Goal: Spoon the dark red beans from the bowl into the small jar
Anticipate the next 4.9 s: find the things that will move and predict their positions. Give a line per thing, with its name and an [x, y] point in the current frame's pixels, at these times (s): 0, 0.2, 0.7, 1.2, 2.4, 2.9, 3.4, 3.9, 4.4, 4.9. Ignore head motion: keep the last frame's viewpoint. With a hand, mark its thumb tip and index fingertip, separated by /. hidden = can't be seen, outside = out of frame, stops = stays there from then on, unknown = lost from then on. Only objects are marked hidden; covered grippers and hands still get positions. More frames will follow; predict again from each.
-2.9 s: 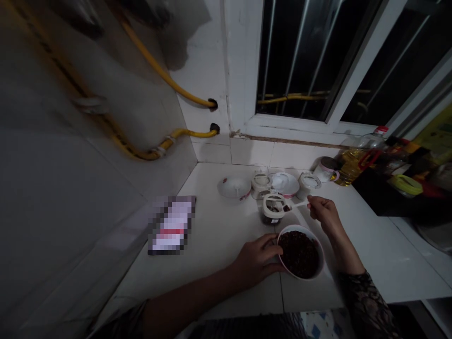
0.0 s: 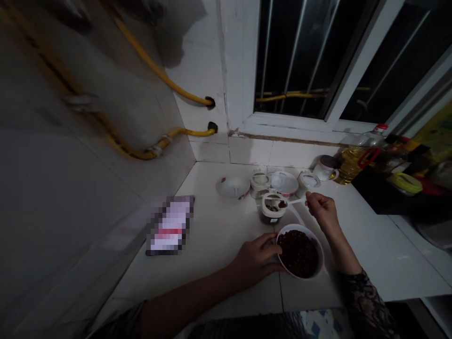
small white plastic spoon: [293, 202] [287, 204] [299, 225] [292, 232] [295, 232] [296, 228] [297, 215] [287, 204] [295, 234] [294, 235]
right hand: [306, 192]/[307, 207] [296, 201]/[295, 208] [307, 210]/[314, 223] [296, 219]/[308, 230] [300, 213]/[312, 225] [300, 211]/[310, 224] [305, 201]/[312, 215] [297, 203]/[297, 210] [298, 220]/[312, 230] [296, 221]/[307, 233]

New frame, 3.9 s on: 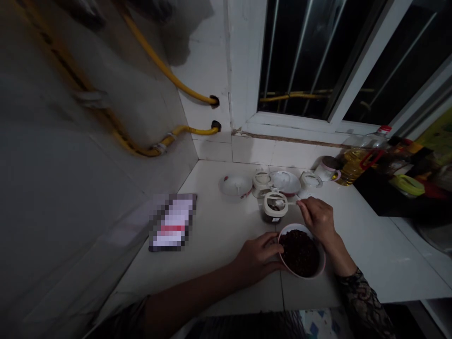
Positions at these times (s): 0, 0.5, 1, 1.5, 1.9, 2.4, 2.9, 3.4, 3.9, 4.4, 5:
small white plastic spoon: [289, 203] [296, 234] [295, 235] [297, 233] [299, 230] [295, 201] [303, 214] [296, 229] [295, 232] [299, 228] [298, 200]
right hand: [299, 203]/[299, 210] [300, 220]/[314, 230] [298, 221]/[308, 233] [301, 217]/[312, 230] [304, 212]/[314, 225] [307, 193]/[309, 207] [314, 202]/[317, 216] [298, 217]/[309, 230] [298, 217]/[308, 230] [305, 211]/[313, 225] [310, 192]/[311, 207]

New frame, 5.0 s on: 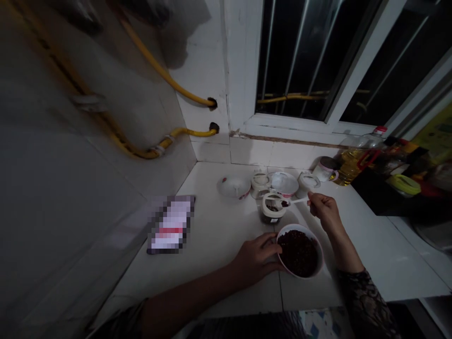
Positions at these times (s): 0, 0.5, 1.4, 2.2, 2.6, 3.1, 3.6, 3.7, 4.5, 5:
small white plastic spoon: [296, 201] [295, 206] [295, 239] [297, 238] [297, 235] [295, 206] [292, 204] [300, 211] [293, 236] [296, 235]
right hand: [308, 192]/[309, 207] [309, 199]/[310, 211] [296, 223]/[306, 236] [299, 221]/[309, 233] [300, 217]/[310, 230] [306, 197]/[309, 211] [308, 201]/[307, 211] [312, 202]/[315, 215] [297, 220]/[305, 233] [300, 217]/[309, 229]

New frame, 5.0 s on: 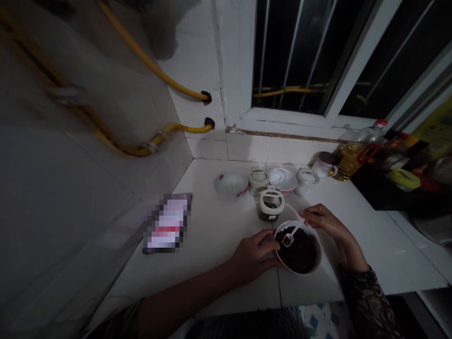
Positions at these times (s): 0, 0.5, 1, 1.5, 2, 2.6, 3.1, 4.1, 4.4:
small white plastic spoon: [294, 232] [294, 222] [284, 200] [296, 225] [292, 234] [295, 230] [294, 229] [294, 211] [287, 195]
right hand: [298, 214]/[307, 225] [299, 207]/[308, 219] [293, 200]/[295, 207] [301, 214]/[317, 223] [293, 223]/[305, 234] [299, 214]/[310, 226] [299, 211]/[309, 224] [302, 200]/[309, 213] [300, 191]/[301, 203]

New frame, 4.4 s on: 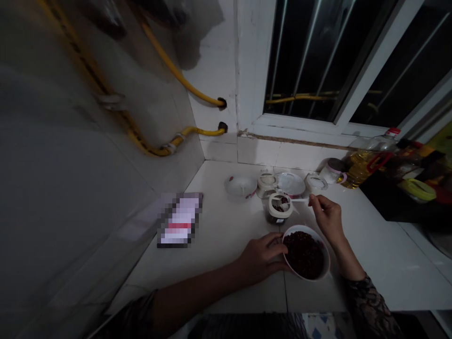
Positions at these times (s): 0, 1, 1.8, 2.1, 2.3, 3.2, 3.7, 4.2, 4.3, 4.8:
small white plastic spoon: [296, 200] [303, 243] [304, 241] [304, 238] [302, 230] [308, 228] [301, 244] [300, 243] [302, 243] [303, 238]
right hand: [309, 197]/[309, 208] [305, 230]/[318, 240] [308, 224]/[322, 236] [308, 220]/[321, 232] [307, 215]/[319, 227] [315, 214]/[330, 226] [303, 232]/[314, 242] [302, 230]/[314, 241] [304, 229]/[315, 239] [308, 220]/[320, 233]

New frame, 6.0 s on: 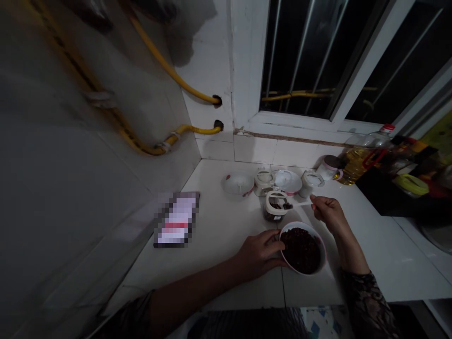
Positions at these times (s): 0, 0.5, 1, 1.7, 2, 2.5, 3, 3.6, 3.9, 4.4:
small white plastic spoon: [297, 204] [299, 205] [297, 234] [297, 234] [297, 237] [301, 240] [302, 229] [288, 203] [304, 222] [299, 237]
right hand: [310, 196]/[315, 211] [313, 201]/[315, 214] [300, 224]/[314, 234] [302, 222]/[315, 233] [301, 223]/[313, 235] [304, 225]/[316, 236] [307, 213]/[319, 225] [299, 204]/[301, 213] [313, 209]/[325, 222] [303, 225]/[317, 235]

